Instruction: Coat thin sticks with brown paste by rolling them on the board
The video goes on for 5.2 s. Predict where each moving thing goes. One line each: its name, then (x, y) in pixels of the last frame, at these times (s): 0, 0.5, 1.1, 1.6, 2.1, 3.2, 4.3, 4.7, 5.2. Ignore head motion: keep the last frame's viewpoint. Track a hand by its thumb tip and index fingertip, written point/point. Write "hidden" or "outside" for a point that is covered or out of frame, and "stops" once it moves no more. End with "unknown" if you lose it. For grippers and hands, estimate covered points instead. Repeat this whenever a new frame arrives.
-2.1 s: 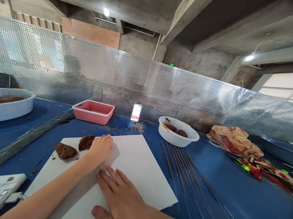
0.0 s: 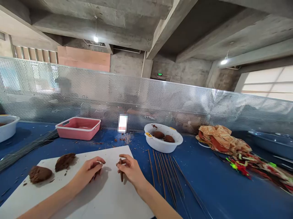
long rolled strip of brown paste: (121, 171) (130, 170) (132, 166) (133, 168) (131, 168) (130, 169) (126, 168) stops
thin gray stick: hidden hidden (116, 166) (116, 170) (115, 170) (115, 170) (114, 173) (113, 172) (111, 171)
small bunch of brown paste scraps: (97, 172) (92, 175) (96, 174) (96, 176) (96, 176) (96, 177) (95, 179) (92, 183) (93, 176)
left hand: (107, 162)/(106, 166) (105, 159)/(105, 171) (109, 172)/(108, 182) (110, 175)/(108, 186) (110, 175)/(108, 187) (109, 174)/(107, 186) (110, 176)/(107, 189) (106, 175)/(102, 186) (105, 173)/(99, 182)
right hand: (115, 166)/(118, 158) (122, 158)/(122, 160) (126, 158)/(124, 161) (126, 159)/(125, 164) (125, 161)/(124, 165) (125, 162)/(123, 165) (120, 166)/(119, 170) (121, 169)/(120, 166) (120, 171)/(118, 171)

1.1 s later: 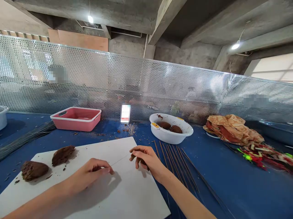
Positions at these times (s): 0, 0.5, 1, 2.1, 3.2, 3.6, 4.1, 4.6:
long rolled strip of brown paste: (140, 160) (140, 161) (138, 162) (137, 162) (132, 162) (134, 161) (133, 162) (131, 165)
thin gray stick: (120, 160) (120, 164) (120, 164) (119, 164) (118, 167) (117, 166) (115, 165) (114, 168)
small bunch of brown paste scraps: (97, 168) (98, 171) (98, 172) (97, 172) (97, 174) (93, 178) (94, 170) (93, 172)
left hand: (113, 166)/(112, 176) (114, 170)/(112, 181) (113, 169)/(112, 181) (113, 169)/(111, 180) (114, 172)/(112, 184) (109, 170)/(105, 181) (107, 168)/(102, 176) (109, 169)/(104, 179)
right hand: (132, 151)/(130, 154) (132, 152)/(130, 157) (130, 154)/(129, 158) (130, 155)/(128, 159) (125, 160)/(124, 164) (126, 163)/(125, 159) (125, 165)/(122, 165) (124, 168)/(120, 169)

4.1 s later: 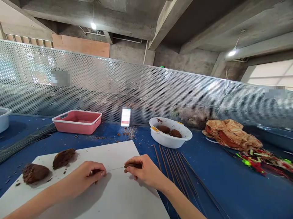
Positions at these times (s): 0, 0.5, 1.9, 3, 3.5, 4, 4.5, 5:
long rolled strip of brown paste: (133, 165) (131, 169) (131, 172) (128, 173) (127, 174) (123, 172) stops
thin gray stick: (115, 169) (114, 171) (114, 177) (112, 176) (110, 176) (110, 175) stops
left hand: (108, 171)/(102, 180) (109, 173)/(104, 183) (108, 178)/(104, 190) (109, 176)/(105, 187) (109, 176)/(105, 186) (108, 176)/(103, 186) (107, 174)/(101, 185) (107, 174)/(101, 184)
right hand: (126, 169)/(123, 169) (125, 171)/(120, 173) (127, 177)/(121, 176) (127, 178)/(124, 180) (125, 180)/(120, 179) (129, 166)/(134, 181) (131, 167)/(131, 177) (132, 167)/(131, 176)

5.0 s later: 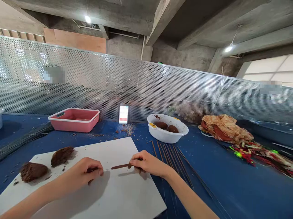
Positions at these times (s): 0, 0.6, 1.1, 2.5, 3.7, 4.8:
small bunch of brown paste scraps: (91, 172) (90, 172) (90, 173) (90, 174) (90, 180) (91, 174)
right hand: (130, 162)/(130, 171) (126, 162)/(125, 169) (127, 165)/(125, 168) (122, 165)/(121, 167) (128, 165)/(127, 171) (130, 159)/(125, 161)

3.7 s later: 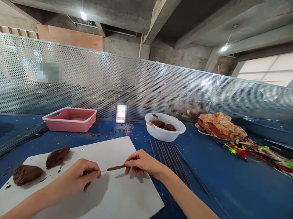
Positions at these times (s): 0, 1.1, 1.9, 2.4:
long rolled strip of brown paste: (117, 168) (115, 168) (109, 179) hidden
thin gray stick: (104, 171) (103, 171) (103, 180) hidden
short stub of brown paste: hidden (126, 163) (134, 158) (134, 158)
small bunch of brown paste scraps: (87, 181) (88, 174) (87, 185) (87, 191)
right hand: (125, 164)/(125, 170) (128, 159)/(123, 161) (101, 163)/(102, 151) (99, 172)/(101, 158)

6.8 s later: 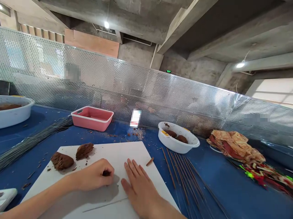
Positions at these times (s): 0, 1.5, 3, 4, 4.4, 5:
thin gray stick: (114, 203) (98, 215) (95, 218) outside (91, 215) (97, 203)
small bunch of brown paste scraps: (106, 173) (104, 157) (104, 155) (105, 158) (103, 154) (104, 154)
left hand: (111, 183)/(105, 184) (106, 154)/(103, 163) (108, 152)/(102, 162) (108, 153)/(103, 164) (109, 150)/(102, 161) (109, 150)/(102, 161)
right hand: (124, 179)/(125, 164) (102, 182)/(106, 163) (100, 182)/(106, 163) (101, 196)/(104, 173) (103, 178)/(105, 161) (100, 169)/(103, 154)

